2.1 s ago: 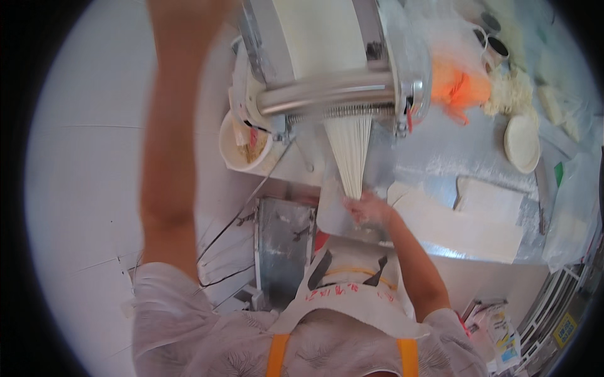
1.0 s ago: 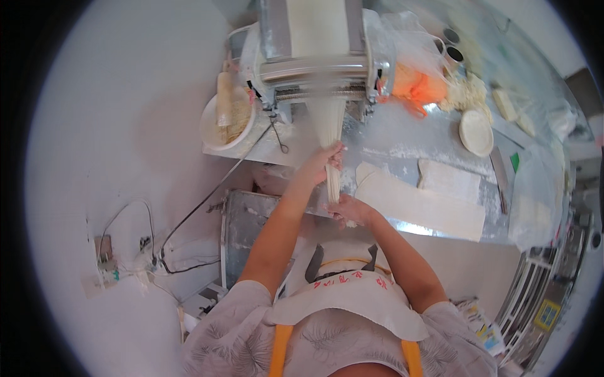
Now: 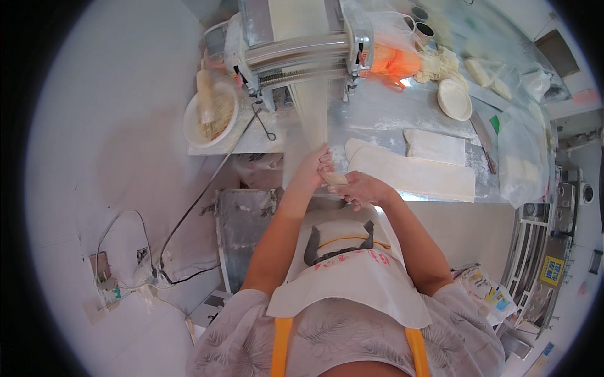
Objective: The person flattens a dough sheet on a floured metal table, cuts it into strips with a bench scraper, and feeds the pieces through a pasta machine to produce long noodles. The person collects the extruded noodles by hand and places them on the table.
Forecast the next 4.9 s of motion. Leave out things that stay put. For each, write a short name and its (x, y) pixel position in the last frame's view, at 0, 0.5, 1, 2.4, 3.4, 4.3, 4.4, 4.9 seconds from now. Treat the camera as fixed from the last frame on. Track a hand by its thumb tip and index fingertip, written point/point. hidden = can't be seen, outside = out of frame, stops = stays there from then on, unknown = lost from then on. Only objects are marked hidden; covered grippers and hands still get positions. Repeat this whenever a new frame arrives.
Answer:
bundle of long noodles: (317, 143) (324, 139) (327, 144) (342, 168) (361, 173) (382, 183) stops
left hand: (326, 143)/(326, 150) (326, 134)/(323, 139) (326, 118)/(323, 124) (329, 104)/(327, 109) (327, 99)/(326, 104) (327, 101)/(325, 107) (328, 102)/(326, 108) (330, 111)/(329, 117)
right hand: (333, 191)/(344, 197) (334, 203)/(347, 212) (337, 210)/(358, 219) (362, 246)/(371, 249) (407, 270)/(414, 267) (443, 292)/(456, 279) (448, 292)/(460, 279) (465, 282)/(471, 278)

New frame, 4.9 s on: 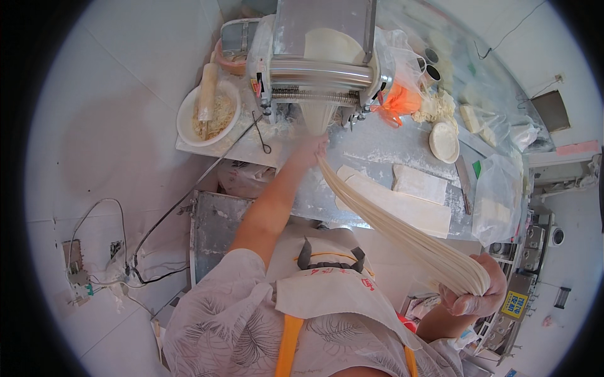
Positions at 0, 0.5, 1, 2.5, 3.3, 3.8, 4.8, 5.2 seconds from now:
bundle of long noodles: (379, 219) (378, 226) (378, 231) (357, 239) (424, 285) (468, 249) (474, 166) (454, 164)
left hand: (327, 134)/(324, 139) (327, 148)/(325, 156) (328, 162)/(325, 171) (332, 199)/(327, 207) (328, 205)/(324, 214) (352, 182)/(350, 190) (387, 137)/(388, 141) (394, 138)/(390, 138)
right hand: (459, 308)/(459, 306) (465, 302)/(464, 303) (476, 299)/(470, 294) (521, 268)/(490, 263) (531, 286)/(505, 278) (555, 248)/(537, 266) (488, 189)/(490, 196) (449, 195)/(450, 198)

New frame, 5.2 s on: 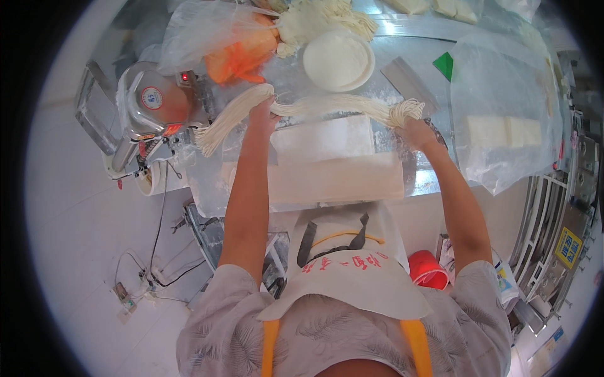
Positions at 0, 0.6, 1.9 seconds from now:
bundle of long noodles: (326, 104) (301, 122) (301, 122)
long folded dough sheet: (316, 180) (306, 185) (214, 192)
left hand: (271, 97)/(272, 97) (251, 198)/(239, 196) (135, 234)/(123, 212)
right hand: (398, 129)/(408, 130) (388, 171)/(403, 157) (295, 188)/(288, 166)

